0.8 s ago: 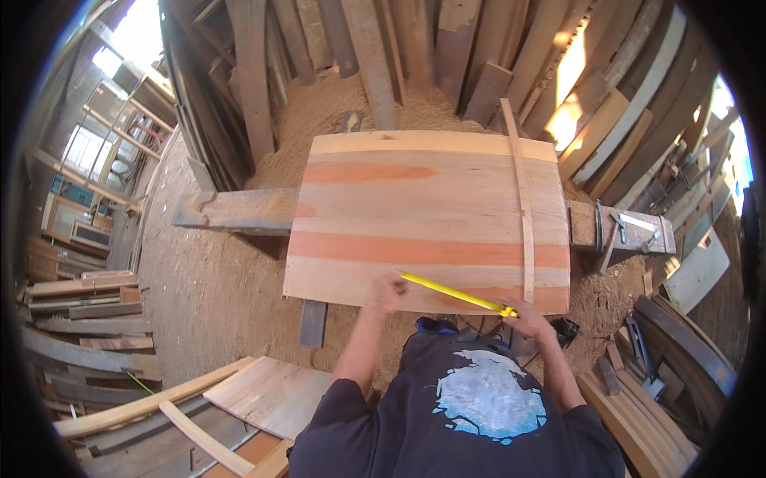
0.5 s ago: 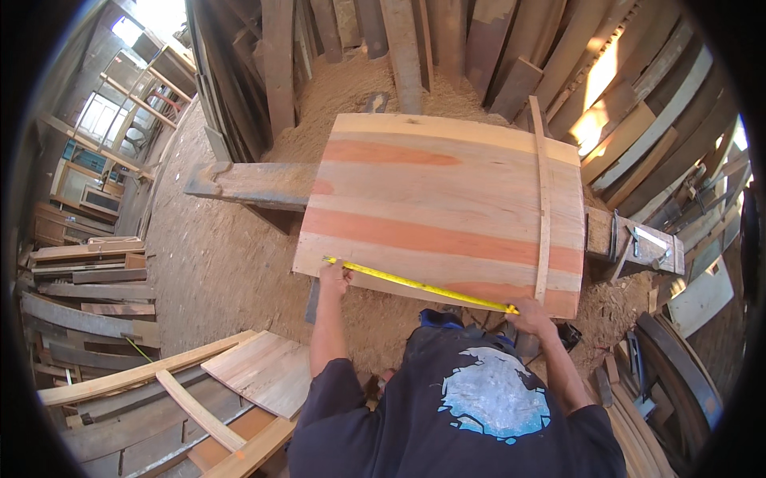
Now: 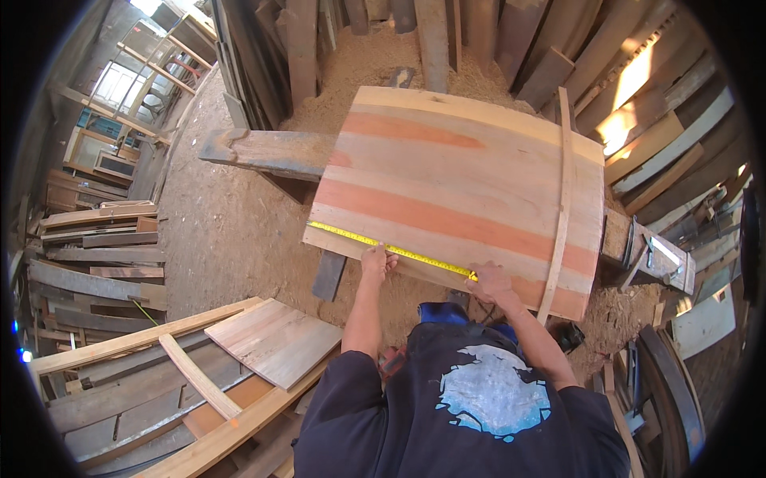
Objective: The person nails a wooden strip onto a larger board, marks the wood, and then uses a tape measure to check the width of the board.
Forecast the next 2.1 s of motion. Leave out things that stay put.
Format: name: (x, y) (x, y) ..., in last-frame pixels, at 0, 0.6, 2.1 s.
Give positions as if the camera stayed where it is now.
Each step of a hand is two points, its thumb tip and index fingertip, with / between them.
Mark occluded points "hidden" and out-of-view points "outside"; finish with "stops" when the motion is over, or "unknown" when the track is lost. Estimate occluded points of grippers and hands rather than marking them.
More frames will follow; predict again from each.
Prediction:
yellow tape measure: (405, 253) (477, 277) (615, 258)
left hand: (377, 241)/(384, 249) (398, 253)/(400, 256) (534, 234)/(518, 211)
right hand: (468, 284)/(469, 269) (578, 315)/(577, 300) (612, 260)/(620, 251)

